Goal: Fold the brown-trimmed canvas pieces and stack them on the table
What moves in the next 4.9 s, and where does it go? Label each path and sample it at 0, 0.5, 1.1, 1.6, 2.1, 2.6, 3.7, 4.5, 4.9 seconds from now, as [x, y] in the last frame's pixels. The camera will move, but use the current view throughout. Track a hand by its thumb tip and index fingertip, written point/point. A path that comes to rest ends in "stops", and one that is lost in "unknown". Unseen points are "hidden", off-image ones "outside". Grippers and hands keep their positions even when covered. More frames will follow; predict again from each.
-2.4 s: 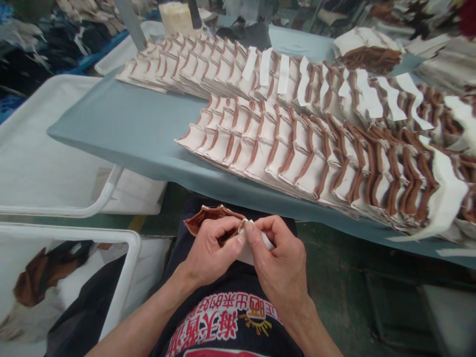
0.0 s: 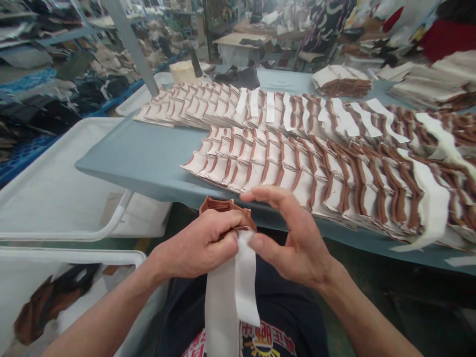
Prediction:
brown-trimmed canvas piece: [225, 278] [215, 282] [234, 274] [226, 279] [225, 269] [228, 272] [256, 300] [251, 285] [243, 272]
white fabric strip: [246, 278] [234, 291] [236, 290] [248, 289] [238, 287] [241, 299] [221, 317] [219, 306] [210, 293]
left hand: [234, 237]/[247, 246] [221, 242]/[228, 250] [226, 256]/[246, 248] [222, 245]/[241, 248] [237, 256]/[210, 262] [244, 255]/[209, 257] [250, 246]/[253, 259] [256, 248]/[253, 259] [242, 234]/[245, 246]
right hand: [249, 228]/[249, 201] [230, 248]/[255, 256] [244, 232]/[249, 261] [242, 249]/[264, 272] [249, 254]/[246, 264] [253, 242]/[258, 255] [267, 251]/[277, 263] [263, 244]/[269, 254] [260, 239]/[261, 248]

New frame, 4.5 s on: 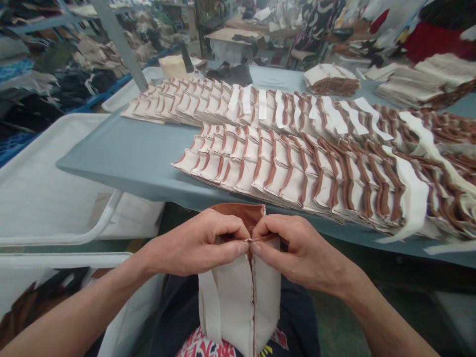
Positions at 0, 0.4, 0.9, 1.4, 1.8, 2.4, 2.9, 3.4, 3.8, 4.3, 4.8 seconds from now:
brown-trimmed canvas piece: [242, 283] [235, 270] [236, 261] [227, 274] [233, 284] [253, 277] [256, 280] [253, 277] [255, 279] [256, 282] [252, 276]
white fabric strip: [210, 305] [201, 293] [194, 282] [188, 297] hidden hidden hidden hidden hidden hidden hidden
left hand: [247, 246]/[244, 257] [233, 232]/[236, 244] [231, 237]/[238, 244] [244, 243]/[225, 252] [250, 257]/[225, 266] [222, 231]/[198, 248] [261, 250]/[255, 256] [246, 244]/[243, 260] [247, 242]/[249, 261] [252, 250]/[249, 260] [242, 244]/[245, 255]
right hand: [255, 242]/[260, 251] [252, 236]/[253, 245] [242, 235]/[250, 242] [246, 241]/[246, 255] [258, 260]/[249, 266] [291, 250]/[299, 256] [269, 246]/[275, 256] [257, 255]/[269, 254] [260, 247]/[268, 255] [263, 245]/[263, 248] [261, 244]/[256, 254]

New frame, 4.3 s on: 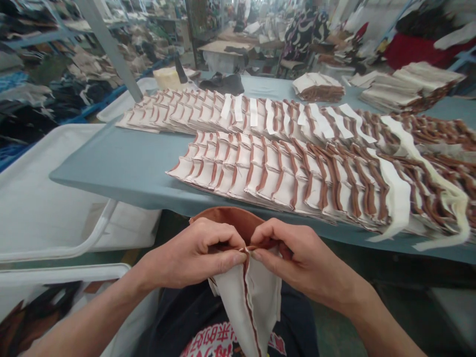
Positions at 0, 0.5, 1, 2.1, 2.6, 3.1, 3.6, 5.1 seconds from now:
brown-trimmed canvas piece: [247, 286] [243, 280] [242, 282] [244, 287] [258, 284] [261, 271] [246, 273] [229, 279]
left hand: [243, 254]/[240, 264] [234, 249]/[236, 260] [235, 255]/[235, 266] [233, 243]/[231, 254] [239, 257]/[253, 257] [240, 254]/[261, 245] [252, 247]/[240, 263] [221, 255]/[213, 268]
right hand: [253, 249]/[254, 252] [251, 248]/[247, 258] [255, 251]/[249, 261] [246, 252]/[251, 258] [254, 263]/[264, 262] [258, 231]/[266, 252] [259, 247]/[264, 261] [263, 237]/[274, 259]

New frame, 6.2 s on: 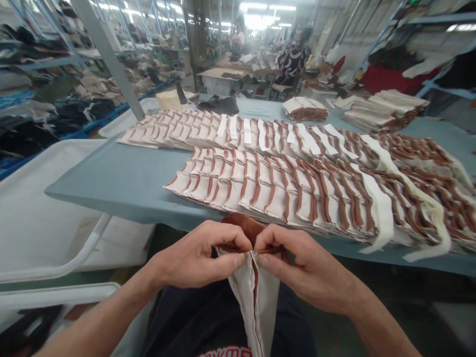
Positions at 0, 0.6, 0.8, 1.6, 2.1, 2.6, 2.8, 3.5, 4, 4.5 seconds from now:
brown-trimmed canvas piece: [253, 283] [249, 275] [247, 274] [235, 285] [238, 282] [249, 276] [251, 275] [237, 278] [230, 278] [229, 286]
left hand: [245, 260]/[246, 266] [252, 251]/[247, 267] [249, 247]/[241, 266] [230, 255]/[231, 265] [231, 256]/[234, 265] [235, 266]/[252, 253] [234, 267]/[255, 254] [250, 260]/[230, 270] [237, 256]/[220, 272] [240, 273]/[224, 285]
right hand: [255, 257]/[258, 265] [249, 261]/[262, 263] [248, 256]/[258, 262] [243, 261]/[244, 267] [246, 263]/[246, 269] [250, 254]/[254, 262] [251, 252]/[259, 264] [247, 260]/[248, 271] [236, 252]/[251, 277] [243, 272]/[244, 293]

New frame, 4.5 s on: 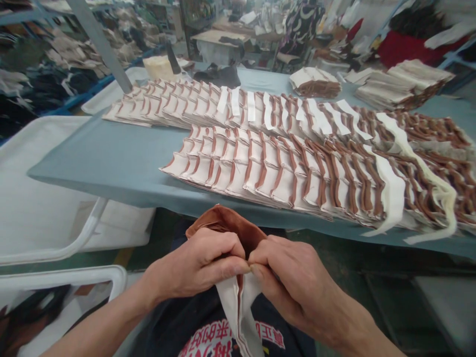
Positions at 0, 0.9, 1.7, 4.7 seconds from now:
white fabric strip: [222, 99] [222, 99] [222, 99] [220, 152]
left hand: [250, 264]/[232, 274] [238, 277]/[210, 299] [212, 242]/[188, 251] unknown
right hand: [255, 263]/[256, 284] [271, 256]/[266, 261] [270, 224]/[280, 237] [203, 135]/[219, 148]

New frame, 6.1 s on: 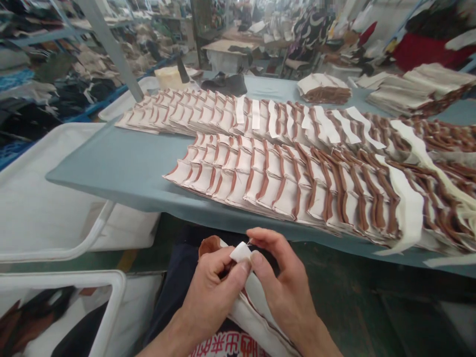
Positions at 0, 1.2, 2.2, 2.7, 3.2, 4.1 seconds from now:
brown-trimmed canvas piece: [242, 293] [238, 298] [223, 310] [222, 308] [226, 303] [232, 287]
white fabric strip: [244, 258] [247, 250] [217, 296] [214, 301] [230, 288] [243, 279]
left hand: [250, 259]/[242, 283] [233, 277]/[238, 257] [188, 314]/[189, 327] [185, 299]/[192, 307] [215, 279]/[216, 300] [239, 266]/[230, 293]
right hand: [254, 252]/[249, 243] [245, 247]/[247, 269] [218, 288]/[218, 308] [217, 294]/[214, 312] [236, 277]/[235, 297] [246, 278]/[248, 296]

